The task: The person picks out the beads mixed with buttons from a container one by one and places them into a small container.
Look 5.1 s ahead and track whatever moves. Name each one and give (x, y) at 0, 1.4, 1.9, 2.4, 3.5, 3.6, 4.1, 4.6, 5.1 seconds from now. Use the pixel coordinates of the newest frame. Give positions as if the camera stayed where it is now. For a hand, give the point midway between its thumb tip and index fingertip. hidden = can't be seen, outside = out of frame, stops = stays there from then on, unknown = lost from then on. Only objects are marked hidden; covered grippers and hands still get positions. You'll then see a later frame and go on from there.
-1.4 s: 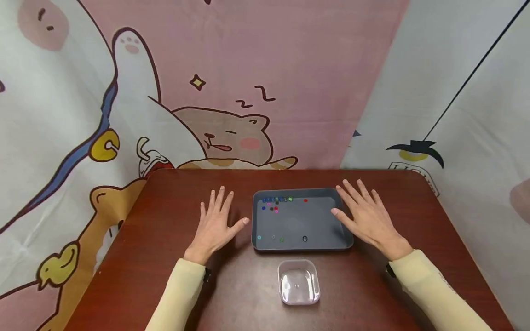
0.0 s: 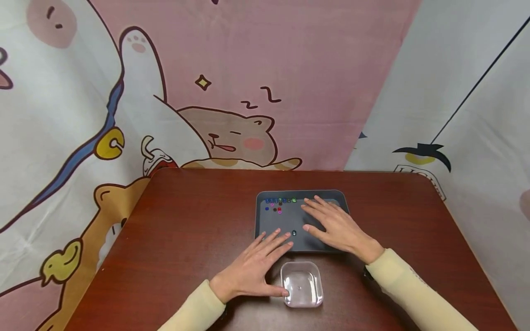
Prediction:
dark green glass bead: (294, 233) (294, 233) (303, 236) (299, 235) (313, 272) (315, 281) (306, 304) (304, 306) (297, 301)
left hand: (297, 268) (304, 285) stops
right hand: (310, 218) (312, 236) (308, 237) (305, 236) (320, 261) (319, 266) (311, 289) (311, 294) (315, 266)

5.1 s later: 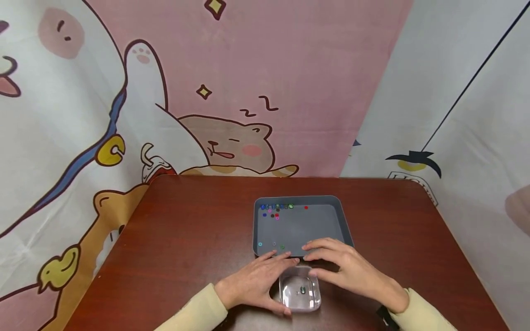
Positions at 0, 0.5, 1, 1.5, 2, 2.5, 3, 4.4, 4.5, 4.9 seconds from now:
light green glass bead: (291, 207) (291, 207) (291, 207) (291, 207) (290, 208) (290, 208) (292, 210) (310, 202) (312, 204) (319, 210)
right hand: (313, 268) (307, 215) (297, 209) (295, 210) (296, 211) (297, 212) (298, 212) (315, 205) (318, 206) (326, 213)

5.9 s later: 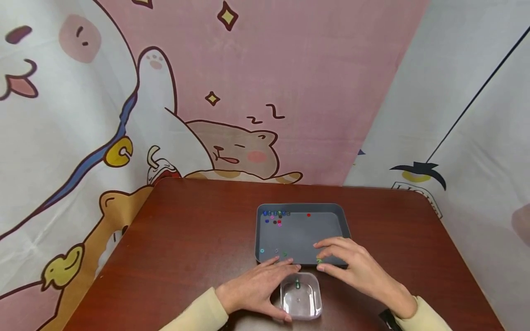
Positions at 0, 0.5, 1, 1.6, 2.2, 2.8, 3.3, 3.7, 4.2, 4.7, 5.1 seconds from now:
light green glass bead: (319, 261) (312, 292) (309, 297) (299, 285) stops
right hand: (324, 267) (315, 296) (313, 303) (319, 266) (315, 230) (301, 217) (296, 213) (295, 213) (294, 216) stops

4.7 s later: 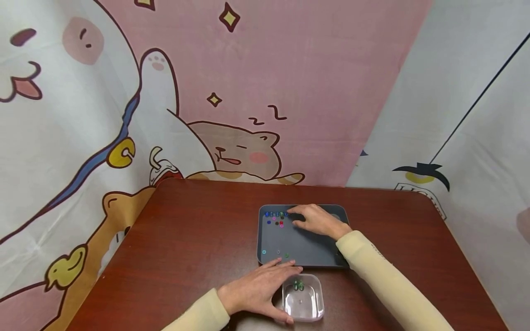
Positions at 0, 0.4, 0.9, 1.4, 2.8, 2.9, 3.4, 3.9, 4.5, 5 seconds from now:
amber glass bead: (290, 214) (290, 214) (290, 218) (291, 218) (295, 213) (297, 212) (304, 217) (313, 229) (320, 251) (318, 271)
right hand: (296, 218) (295, 219) (296, 221) (296, 221) (301, 216) (302, 215) (309, 221) (318, 232) (327, 254) (324, 274)

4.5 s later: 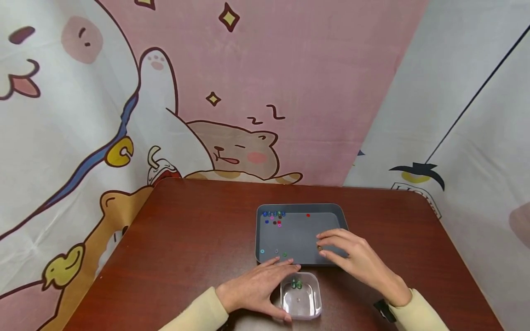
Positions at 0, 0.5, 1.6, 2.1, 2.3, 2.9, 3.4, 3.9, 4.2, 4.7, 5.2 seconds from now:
amber glass bead: (319, 248) (316, 268) (304, 300) (291, 286) stops
left hand: (302, 293) (303, 293) (303, 293) (302, 291) (300, 289) (285, 228) (290, 216) (292, 216) (292, 215) (290, 215) (290, 218)
right hand: (325, 252) (322, 272) (310, 298) (319, 288) (321, 285) (326, 267) (344, 244) stops

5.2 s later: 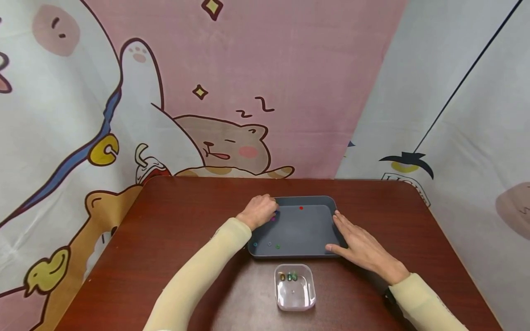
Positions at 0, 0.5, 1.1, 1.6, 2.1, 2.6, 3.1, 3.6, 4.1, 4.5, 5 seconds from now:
blue glass bead: hidden (278, 209) (283, 219) (286, 241) (290, 267) (289, 287) (287, 291) (284, 285) stops
left hand: (282, 212) (284, 210) (291, 221) (294, 243) (298, 269) (297, 290) (295, 293) (294, 279) (265, 235) (261, 230) unknown

